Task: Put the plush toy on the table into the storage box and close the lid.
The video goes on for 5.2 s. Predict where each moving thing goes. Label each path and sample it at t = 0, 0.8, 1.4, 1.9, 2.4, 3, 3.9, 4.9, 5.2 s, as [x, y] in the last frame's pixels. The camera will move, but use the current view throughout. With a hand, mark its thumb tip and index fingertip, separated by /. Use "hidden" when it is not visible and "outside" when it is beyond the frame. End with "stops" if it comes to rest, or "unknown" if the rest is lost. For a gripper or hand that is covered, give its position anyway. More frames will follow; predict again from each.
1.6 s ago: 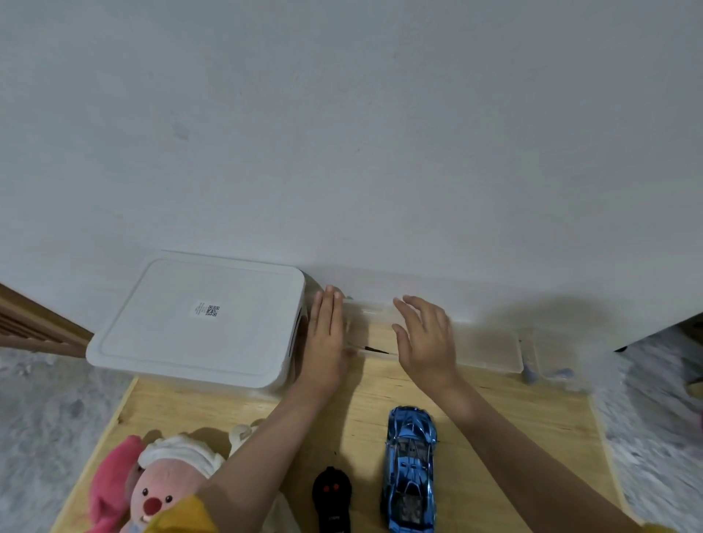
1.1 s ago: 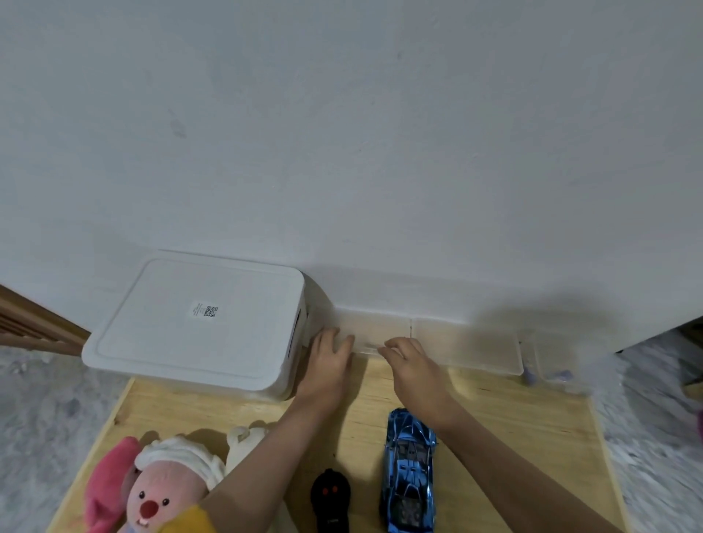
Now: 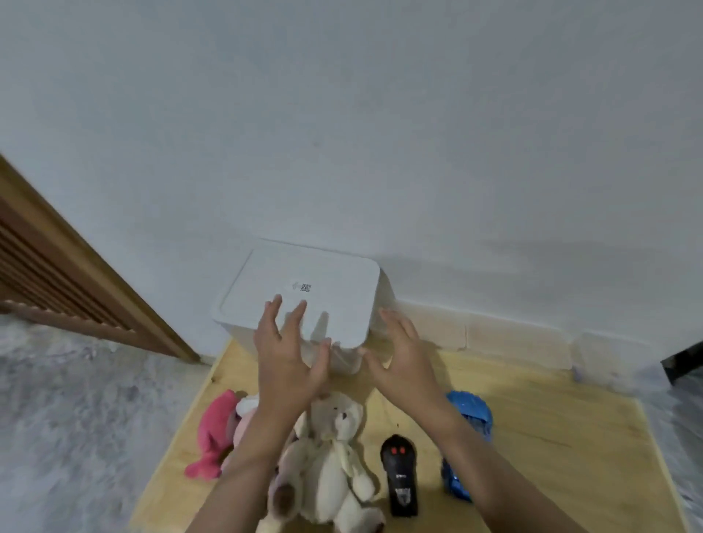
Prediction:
white storage box lid: [300, 291] [297, 283] [380, 309] [571, 432] outside [596, 513] stops
pink plush doll in blue dress: [244, 431] [244, 431] [244, 431] [244, 431] [244, 431] [244, 431] [255, 458] [250, 284] [275, 287]
cream teddy bear: [330, 464] [330, 464] [330, 464] [330, 464] [330, 464] [330, 464] [330, 466] [331, 279] [328, 291]
left hand: [329, 338]/[304, 306] [260, 322]/[214, 280] [339, 367]/[280, 298] [557, 512]/[481, 408] outside/[536, 499] outside/[541, 501] [258, 461]/[277, 392] [255, 292]/[254, 231] [276, 292]/[278, 251]
right hand: [360, 346]/[380, 304] [302, 346]/[346, 279] [387, 395]/[461, 314] outside/[697, 457] outside outside/[602, 498] [320, 433]/[342, 392] [326, 245]/[354, 186] [320, 266]/[332, 223]

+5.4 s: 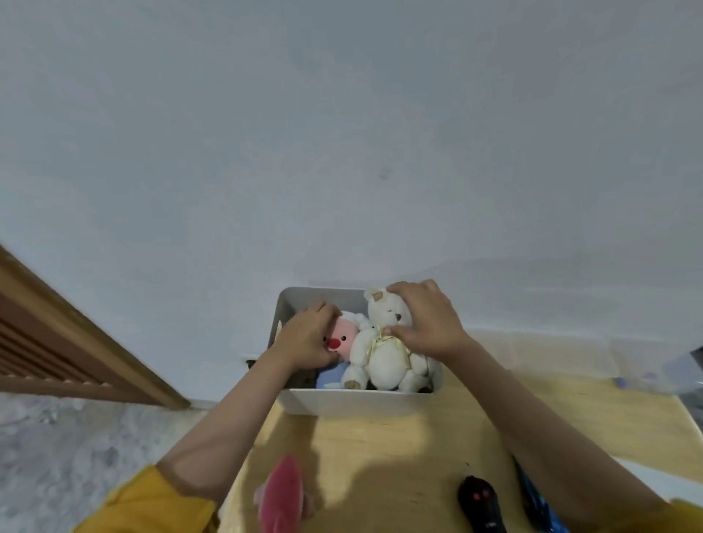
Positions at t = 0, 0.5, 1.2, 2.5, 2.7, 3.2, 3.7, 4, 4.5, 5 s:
white storage box lid: [670, 484] [670, 484] [670, 484] [670, 484] [670, 484] [670, 484] [670, 484] [670, 484] [670, 484] outside
pink dolphin plush: [281, 497] [281, 497] [289, 502] [315, 333] [309, 335] [319, 339] [318, 342] [299, 346] stops
black remote control: [481, 507] [481, 507] [473, 499] [411, 373] [390, 370] [385, 368] [392, 371] stops
left hand: [341, 356]/[337, 317] [348, 367]/[342, 320] [305, 503]/[288, 453] [327, 338]/[311, 301] [323, 336]/[305, 301] [330, 346]/[314, 318] [325, 348]/[310, 340] [350, 370]/[331, 341] [570, 499]/[537, 448] outside
right hand: [383, 327]/[388, 287] [390, 344]/[389, 312] [464, 515]/[465, 462] [411, 391]/[404, 356] [396, 386]/[383, 358] [390, 383]/[376, 360] [396, 377]/[393, 354] [427, 405]/[423, 375] [623, 527]/[620, 490] outside

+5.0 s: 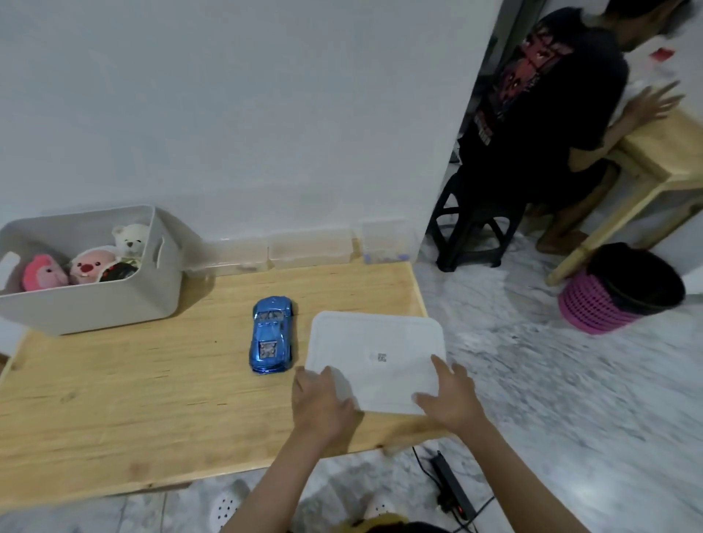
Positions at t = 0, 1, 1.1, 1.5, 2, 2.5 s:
white storage box lid: [379, 359] [213, 259] [176, 252] [91, 247] stops
left hand: [352, 395]/[330, 366] [153, 286]/[128, 277] [107, 280]/[80, 272] [6, 264]/outside [14, 266]/outside [4, 267]/[1, 266]
right hand: [412, 390]/[435, 353] [209, 280]/[252, 240] [165, 275]/[209, 234] [64, 261]/[108, 234] [69, 262]/[112, 240] [72, 262]/[111, 234]

